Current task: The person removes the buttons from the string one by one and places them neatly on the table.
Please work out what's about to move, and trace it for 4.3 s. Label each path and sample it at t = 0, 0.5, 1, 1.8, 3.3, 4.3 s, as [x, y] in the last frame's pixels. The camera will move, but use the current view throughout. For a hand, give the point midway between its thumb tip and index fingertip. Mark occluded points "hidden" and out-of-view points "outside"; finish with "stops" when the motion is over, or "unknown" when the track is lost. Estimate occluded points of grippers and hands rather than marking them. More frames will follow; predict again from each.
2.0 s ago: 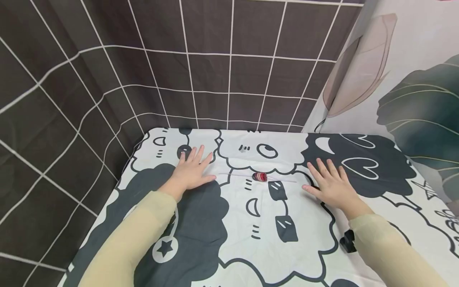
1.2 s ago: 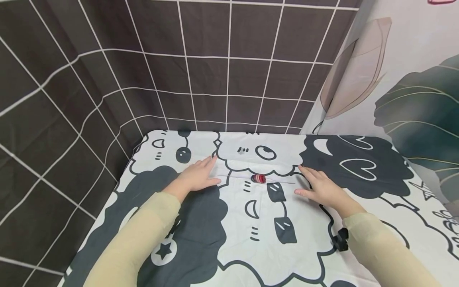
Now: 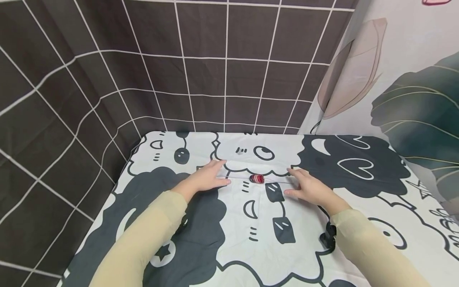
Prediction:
left hand: [230, 171] [234, 174] [237, 172] [241, 174] [251, 175] [256, 177]
right hand: [290, 182] [285, 182] [283, 182] [280, 179] [271, 177] [266, 179]

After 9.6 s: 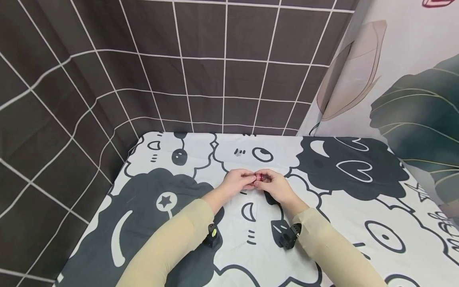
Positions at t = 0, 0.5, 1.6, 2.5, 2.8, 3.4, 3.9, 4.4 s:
dark gray round button: hidden hidden [239, 175] [233, 173] [232, 173] [228, 172] [226, 171] hidden
left hand: [259, 177] [258, 176] [252, 177] [245, 175] [244, 175] [240, 172] [238, 171] [235, 170]

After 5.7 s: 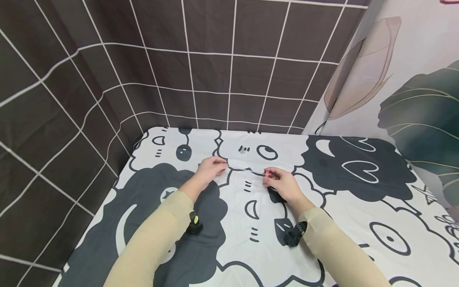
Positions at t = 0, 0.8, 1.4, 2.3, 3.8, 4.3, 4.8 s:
dark gray round button: hidden hidden [210, 161] [201, 157] [195, 164] stops
left hand: [230, 164] [223, 164] [216, 161] [206, 158] [198, 165] stops

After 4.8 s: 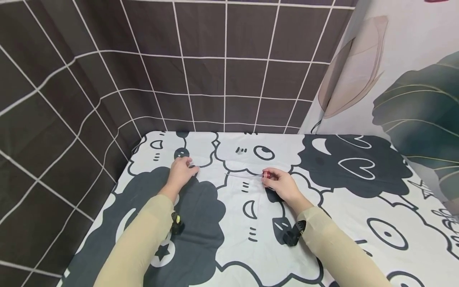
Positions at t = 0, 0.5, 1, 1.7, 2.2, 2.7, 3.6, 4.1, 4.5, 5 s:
left hand: [197, 165] [209, 162] [221, 166] [234, 169] [241, 169] [251, 171] [262, 174] [265, 176] stops

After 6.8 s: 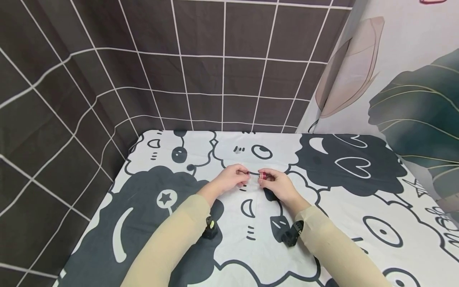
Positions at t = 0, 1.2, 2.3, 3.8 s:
small dark button: [247, 173] [240, 172] [233, 170] [225, 169]
left hand: [253, 175] [245, 174] [237, 173] [229, 171]

